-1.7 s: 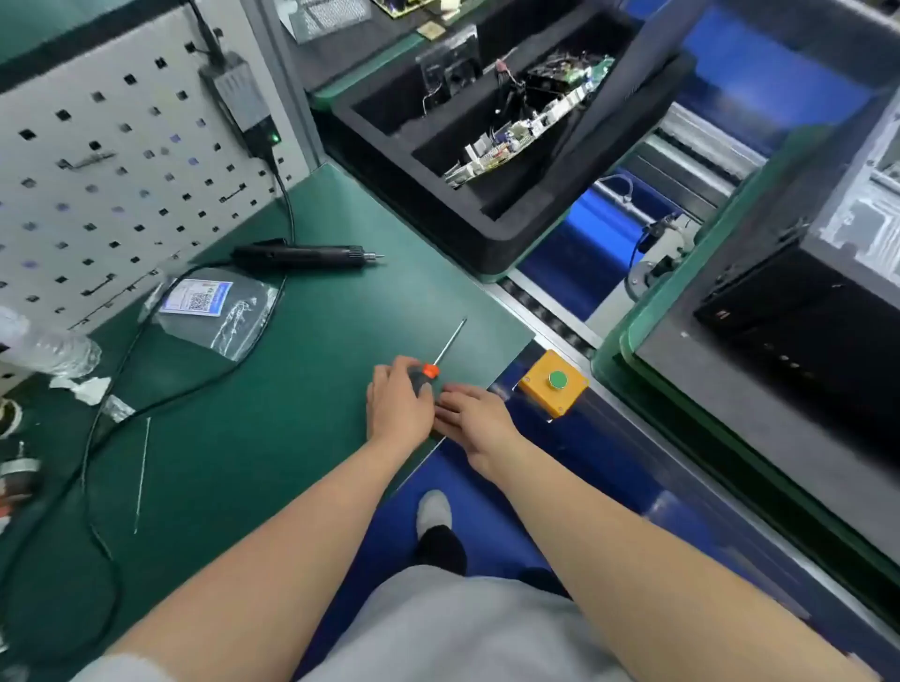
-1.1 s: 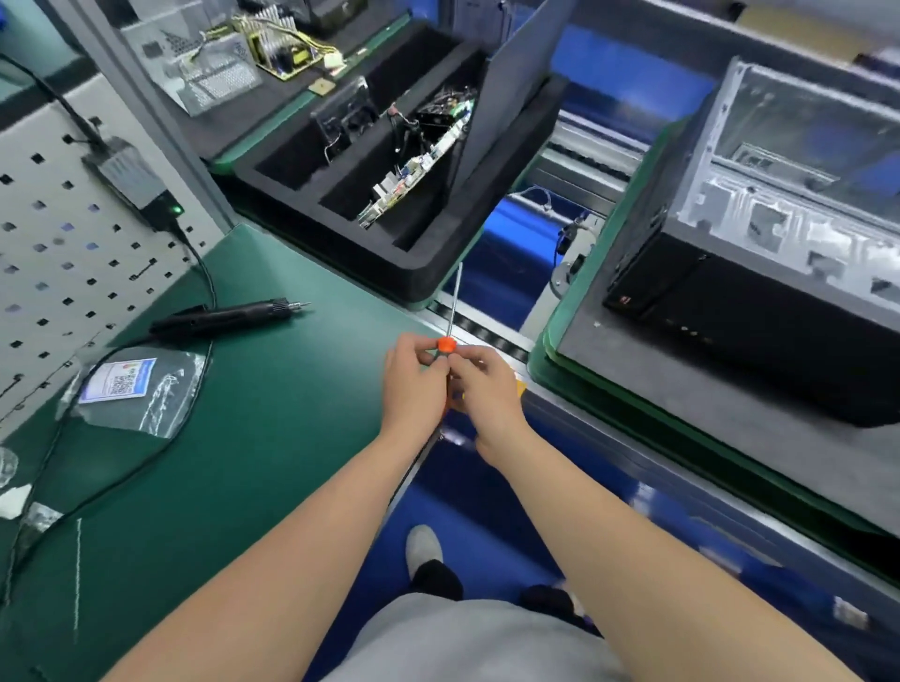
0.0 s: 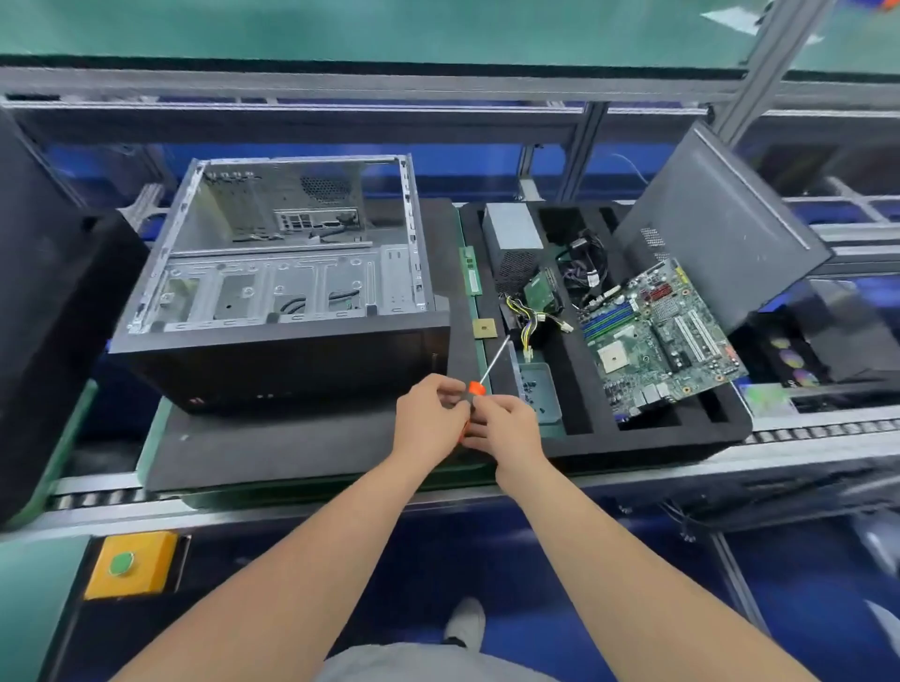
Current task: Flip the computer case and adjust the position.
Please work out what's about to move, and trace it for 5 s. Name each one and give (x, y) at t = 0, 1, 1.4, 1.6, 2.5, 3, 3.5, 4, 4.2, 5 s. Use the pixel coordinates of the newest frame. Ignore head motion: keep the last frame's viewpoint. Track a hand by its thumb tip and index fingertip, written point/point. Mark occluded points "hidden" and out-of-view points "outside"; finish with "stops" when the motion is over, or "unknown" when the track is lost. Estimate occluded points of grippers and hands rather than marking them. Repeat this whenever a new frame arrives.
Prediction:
orange and black screwdriver: (477, 388) (477, 410) stops
open metal computer case: (292, 274) (292, 274) (292, 274) (292, 274) (300, 261) (281, 139) (294, 158) (296, 157) (307, 138) (325, 112)
left hand: (466, 403)/(466, 387) (428, 333)/(436, 336) (275, 241)/(282, 230) (222, 221)/(221, 208) (184, 220)/(175, 195) (126, 119)/(80, 52) (152, 191)/(159, 189) (170, 210)/(179, 205) (196, 200)/(203, 205) (224, 164)/(219, 161)
right hand: (475, 398)/(475, 403) (490, 341)/(493, 341) (409, 229)/(409, 223) (377, 210)/(373, 197) (408, 214)/(417, 204) (428, 140)/(443, 85) (417, 202)/(426, 187) (419, 208)/(413, 205) (417, 201)/(413, 193) (418, 186)/(426, 181)

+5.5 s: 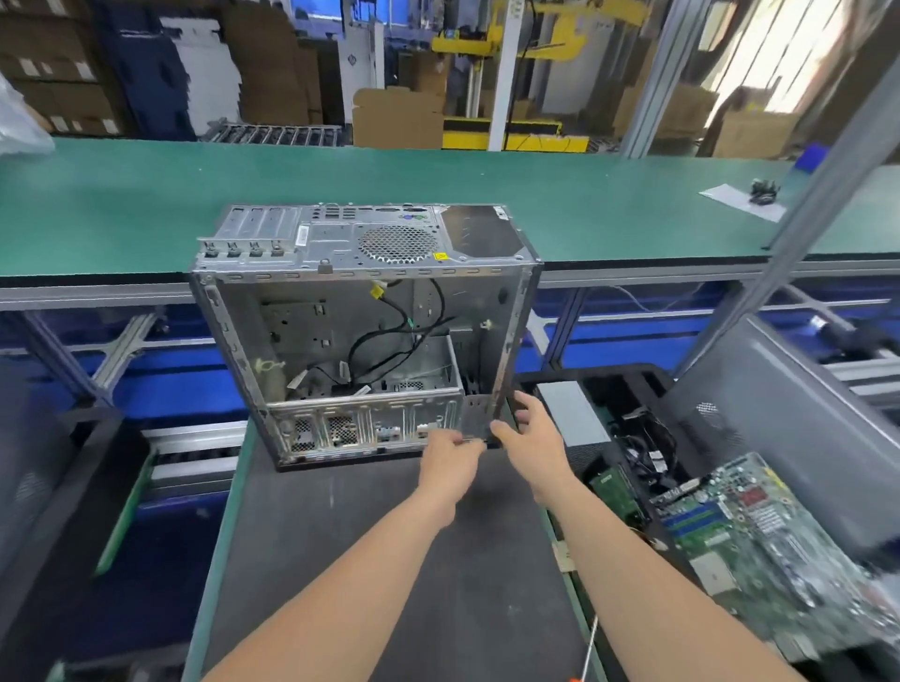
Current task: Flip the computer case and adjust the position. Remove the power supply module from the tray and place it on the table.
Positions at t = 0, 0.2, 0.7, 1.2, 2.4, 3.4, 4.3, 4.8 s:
gray power supply with cables: (574, 422) (574, 422) (569, 417) (573, 412) (574, 467) (453, 512) (478, 539) (425, 565)
left hand: (480, 443)/(464, 439) (532, 448)/(536, 441) (566, 436)/(574, 426) (560, 424)/(565, 410) (564, 414)/(538, 411) (456, 456)/(397, 453) (501, 548)/(471, 455) (418, 634)/(393, 501)
right hand: (493, 421)/(515, 393) (546, 429)/(563, 403) (568, 435)/(596, 414) (563, 431)/(601, 403) (574, 449)/(605, 411) (453, 547)/(468, 440) (554, 560)/(552, 555) (539, 587)/(542, 576)

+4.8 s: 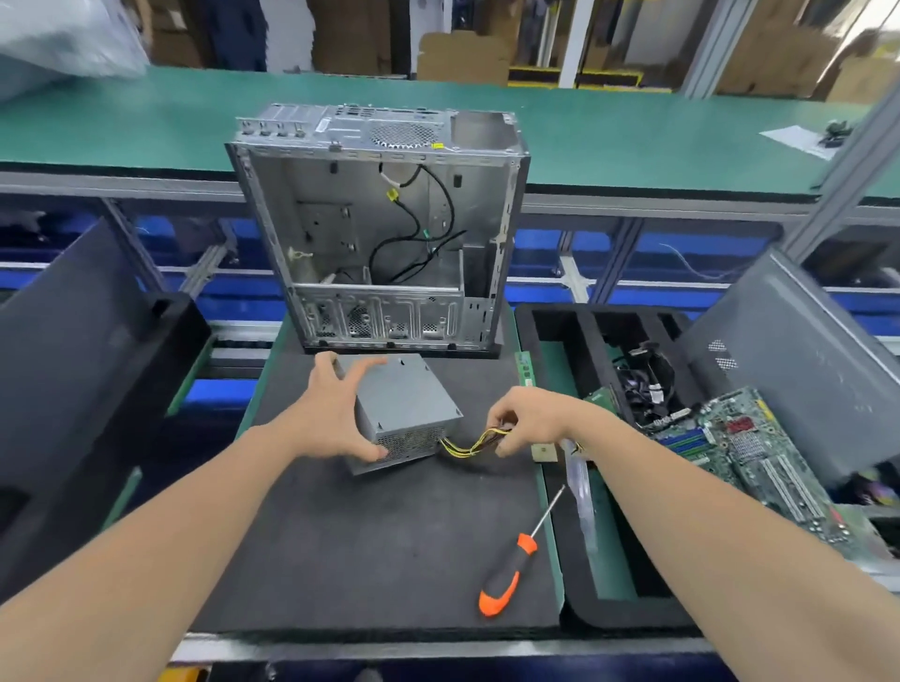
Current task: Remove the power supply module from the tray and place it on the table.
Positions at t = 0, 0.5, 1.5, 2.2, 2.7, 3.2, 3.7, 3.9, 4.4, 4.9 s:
gray power supply with cables: (401, 411) (379, 427) (385, 420) stops
small clear plastic screw box: (581, 499) (581, 499) (581, 499) (573, 515) (583, 524) (586, 518) (578, 506) (580, 508) (590, 513) (604, 535)
left hand: (389, 459)/(383, 363) (346, 506)/(371, 382) (569, 488)/(546, 484) (565, 452)/(559, 463) (532, 435)/(509, 447) (580, 475)/(555, 488) (559, 484)/(553, 492) (565, 487)/(559, 493) (578, 492)/(570, 503) (603, 493)/(576, 505)
right hand: (501, 453)/(504, 442) (495, 466)/(503, 450) (610, 462)/(593, 445) (579, 501)/(586, 499) (574, 502)/(588, 503) (578, 499)/(587, 506) (611, 517)/(603, 538) (616, 517)/(606, 539) (614, 521)/(609, 542) (611, 504)/(604, 515)

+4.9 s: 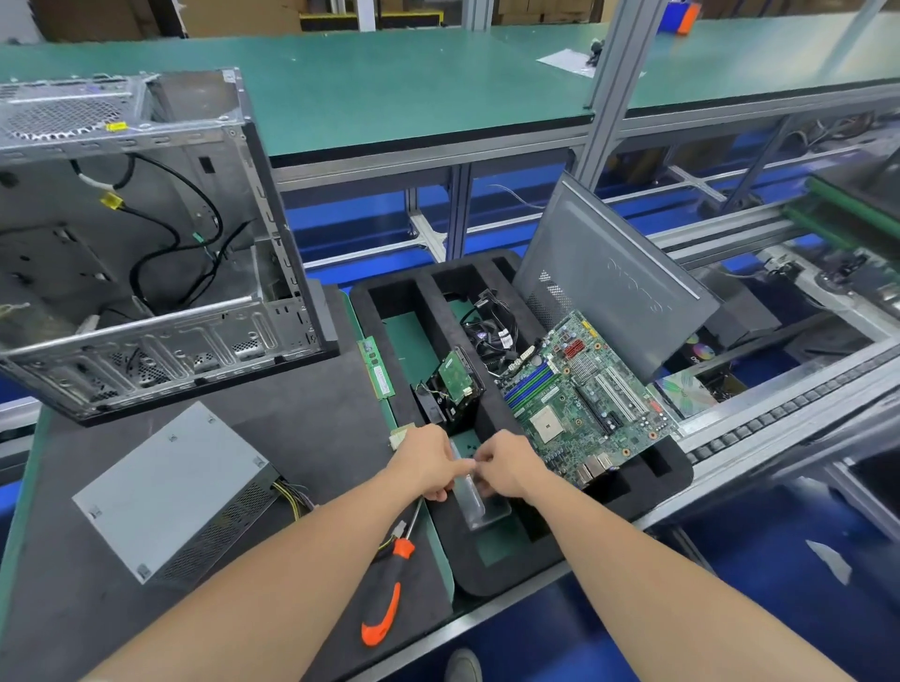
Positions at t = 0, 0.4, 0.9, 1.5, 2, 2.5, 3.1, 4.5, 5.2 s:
orange and black screwdriver: (401, 555) (401, 555) (401, 555) (401, 555) (401, 555) (395, 557) (270, 455) (248, 413) (284, 469)
gray power supply with cables: (179, 495) (179, 495) (183, 495) (139, 482) (146, 480) (146, 480) (137, 479) (175, 435) (193, 504)
small clear plastic screw box: (480, 499) (464, 469) (464, 469) (464, 469) (464, 469) (464, 469) (464, 469) hidden hidden
left hand: (468, 460)/(447, 482) (393, 404)/(400, 404) (112, 515)/(82, 525) (49, 477)/(70, 468) (244, 537)/(273, 523) (316, 656)/(306, 579) (187, 505)/(191, 475) (80, 449)/(80, 429) (100, 493)/(116, 474)
right hand: (481, 466)/(478, 478) (410, 393)/(401, 392) (237, 461)/(233, 449) (210, 482)/(176, 460) (339, 485)/(355, 475) (358, 573)/(384, 545) (254, 463)/(251, 441) (203, 490)/(235, 430) (202, 510)/(267, 488)

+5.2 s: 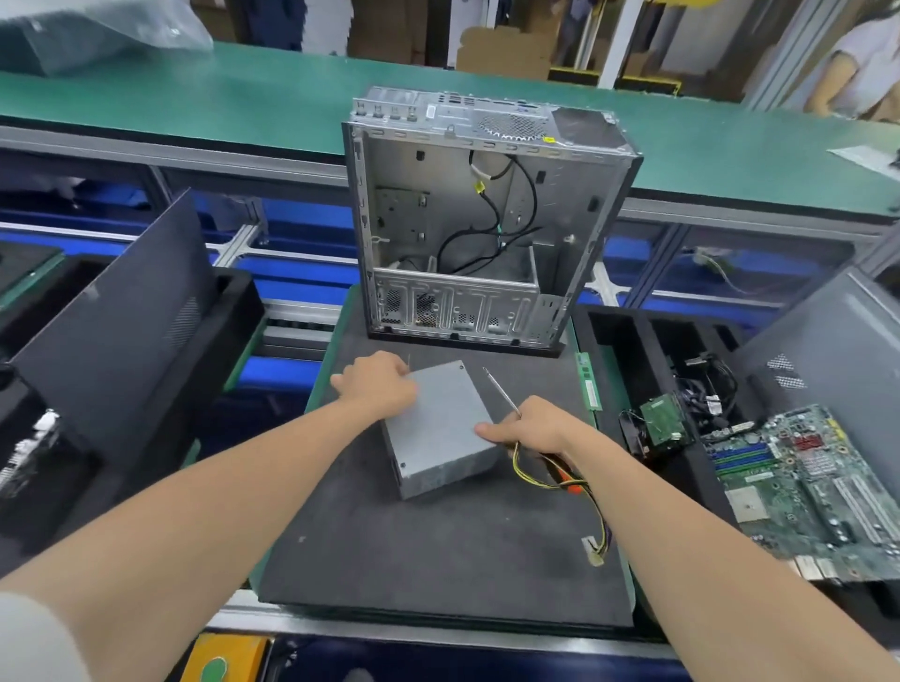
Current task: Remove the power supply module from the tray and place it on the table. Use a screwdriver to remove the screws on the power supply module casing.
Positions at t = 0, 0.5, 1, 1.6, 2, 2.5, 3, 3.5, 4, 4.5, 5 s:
orange and black screwdriver: (532, 430) (513, 344) (453, 325) (442, 299) (466, 295) (480, 309) (455, 316) (452, 319) (451, 317) (444, 315) (456, 317)
gray power supply with cables: (440, 427) (436, 427) (436, 424) (444, 434) (446, 439) (477, 448) stops
left hand: (409, 388)/(412, 380) (374, 390)/(383, 375) (338, 406)/(381, 384) (427, 362)/(441, 339) (453, 360)/(462, 366) (430, 389)/(429, 391) (433, 389)/(434, 386) (424, 395)/(439, 386) (425, 395)/(439, 385) (436, 388)/(441, 384) (440, 384)/(443, 383)
right hand: (473, 432)/(525, 438) (506, 361)/(488, 338) (443, 324)/(441, 322) (457, 307)/(472, 291) (487, 286)/(506, 285) (486, 290)/(506, 287) (453, 300)/(477, 291) (450, 303)/(473, 296) (449, 301)/(474, 292) (442, 311)/(456, 281) (441, 292)/(460, 290)

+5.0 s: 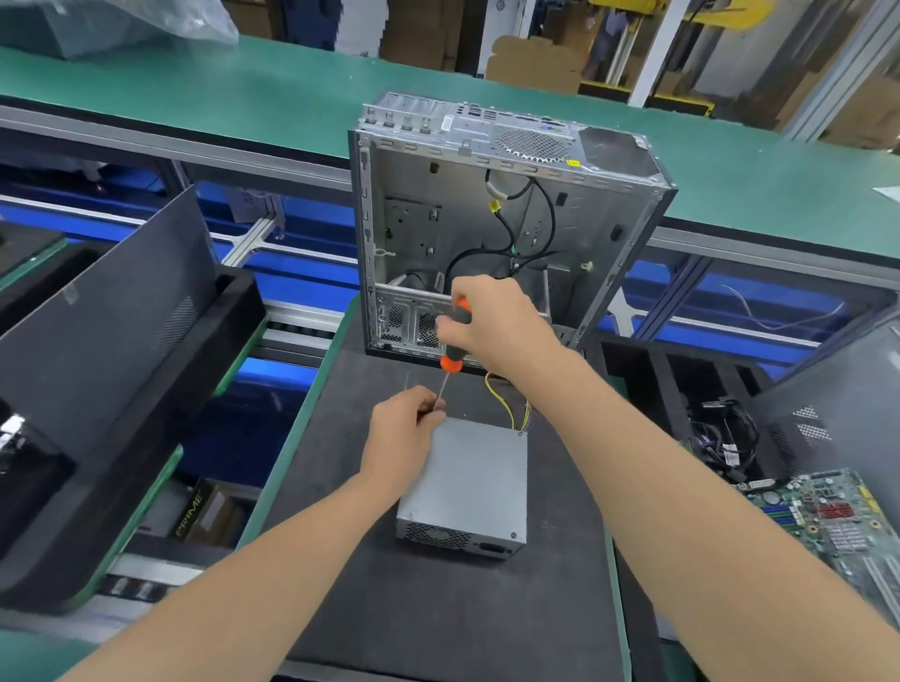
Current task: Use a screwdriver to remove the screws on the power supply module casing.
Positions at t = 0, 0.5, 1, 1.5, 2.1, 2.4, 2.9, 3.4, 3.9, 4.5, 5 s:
orange and black screwdriver: (453, 359) (455, 369) (449, 363) (439, 366) (443, 361) (436, 362) (442, 364) (438, 364) (436, 366) (458, 365) (434, 366)
right hand: (443, 320)/(463, 319) (474, 360)/(453, 366) (447, 324)/(464, 328) (474, 345)/(441, 364) (433, 341)/(442, 332) (446, 365)/(437, 353) (435, 335)/(452, 335) (447, 364)/(430, 353) (421, 348)/(438, 336) (431, 305)/(486, 324) (457, 356)/(440, 362)

